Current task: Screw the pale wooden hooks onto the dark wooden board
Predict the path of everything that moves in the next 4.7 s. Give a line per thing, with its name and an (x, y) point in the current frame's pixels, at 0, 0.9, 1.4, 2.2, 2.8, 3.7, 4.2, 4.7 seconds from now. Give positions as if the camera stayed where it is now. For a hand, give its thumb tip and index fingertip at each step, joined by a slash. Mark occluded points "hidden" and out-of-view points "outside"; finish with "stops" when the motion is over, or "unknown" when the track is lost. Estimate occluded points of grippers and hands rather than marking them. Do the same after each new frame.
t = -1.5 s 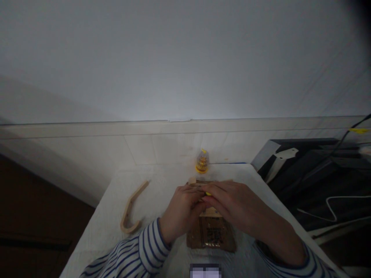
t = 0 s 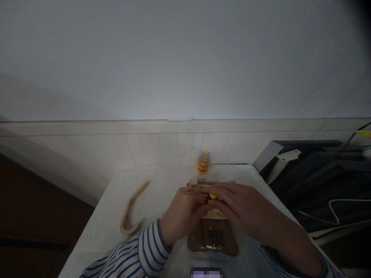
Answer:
right hand: (213, 201)/(205, 195) (214, 202)/(201, 194) (214, 201)/(204, 198) (210, 201)/(209, 202) (214, 202)/(200, 194) (211, 203)/(207, 201) (212, 205)/(199, 192) (212, 203)/(203, 197)

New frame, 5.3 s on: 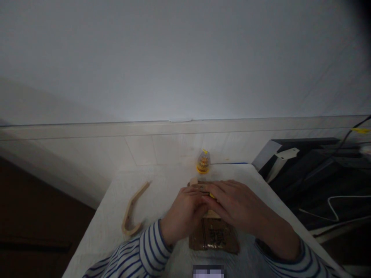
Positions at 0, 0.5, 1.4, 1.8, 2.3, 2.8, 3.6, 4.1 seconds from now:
right hand: (207, 199)/(205, 195) (212, 201)/(205, 197) (210, 201)/(209, 200) (222, 235)/(225, 225) outside/(217, 262) (228, 236)/(226, 235) (216, 200)/(204, 191) (209, 197)/(205, 192)

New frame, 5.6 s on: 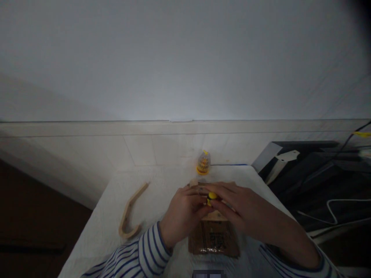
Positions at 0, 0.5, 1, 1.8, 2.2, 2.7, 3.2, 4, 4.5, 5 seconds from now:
left hand: (214, 208)/(213, 208) (214, 208)/(216, 209) (216, 210)/(222, 209) (213, 209)/(214, 208) (214, 209)/(219, 208) (214, 210)/(219, 209) (212, 209)/(213, 205) (213, 209)/(215, 209) stops
right hand: (211, 204)/(201, 192) (212, 203)/(200, 197) (212, 204)/(205, 199) (213, 207)/(198, 192) (213, 203)/(199, 192) (214, 202)/(203, 195) (213, 205)/(199, 190) (212, 203)/(201, 195) (212, 203)/(204, 198) (214, 207)/(201, 198)

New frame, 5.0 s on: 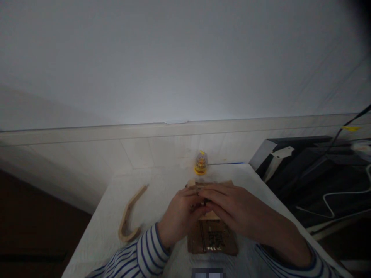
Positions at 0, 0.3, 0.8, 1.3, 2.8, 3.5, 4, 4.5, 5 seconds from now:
right hand: (210, 206)/(197, 198) (209, 203)/(196, 197) (210, 202)/(200, 200) (210, 207)/(197, 194) (209, 205)/(198, 195) (211, 205)/(204, 208) (209, 205)/(205, 207) (210, 204)/(197, 199) (210, 205)/(204, 203)

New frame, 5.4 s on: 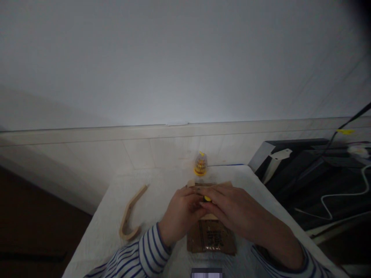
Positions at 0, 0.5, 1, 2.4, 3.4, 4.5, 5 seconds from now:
right hand: (206, 204)/(198, 198) (209, 204)/(194, 199) (207, 202)/(197, 196) (206, 205)/(194, 198) (208, 202)/(193, 194) (205, 206)/(190, 192) (205, 206)/(192, 198)

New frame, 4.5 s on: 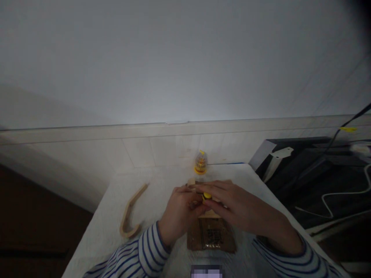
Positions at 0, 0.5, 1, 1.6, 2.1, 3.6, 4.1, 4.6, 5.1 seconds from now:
right hand: (206, 204)/(190, 191) (206, 204)/(192, 196) (204, 203)/(195, 197) (208, 203)/(194, 196) (206, 204)/(196, 197) (205, 205)/(195, 194) stops

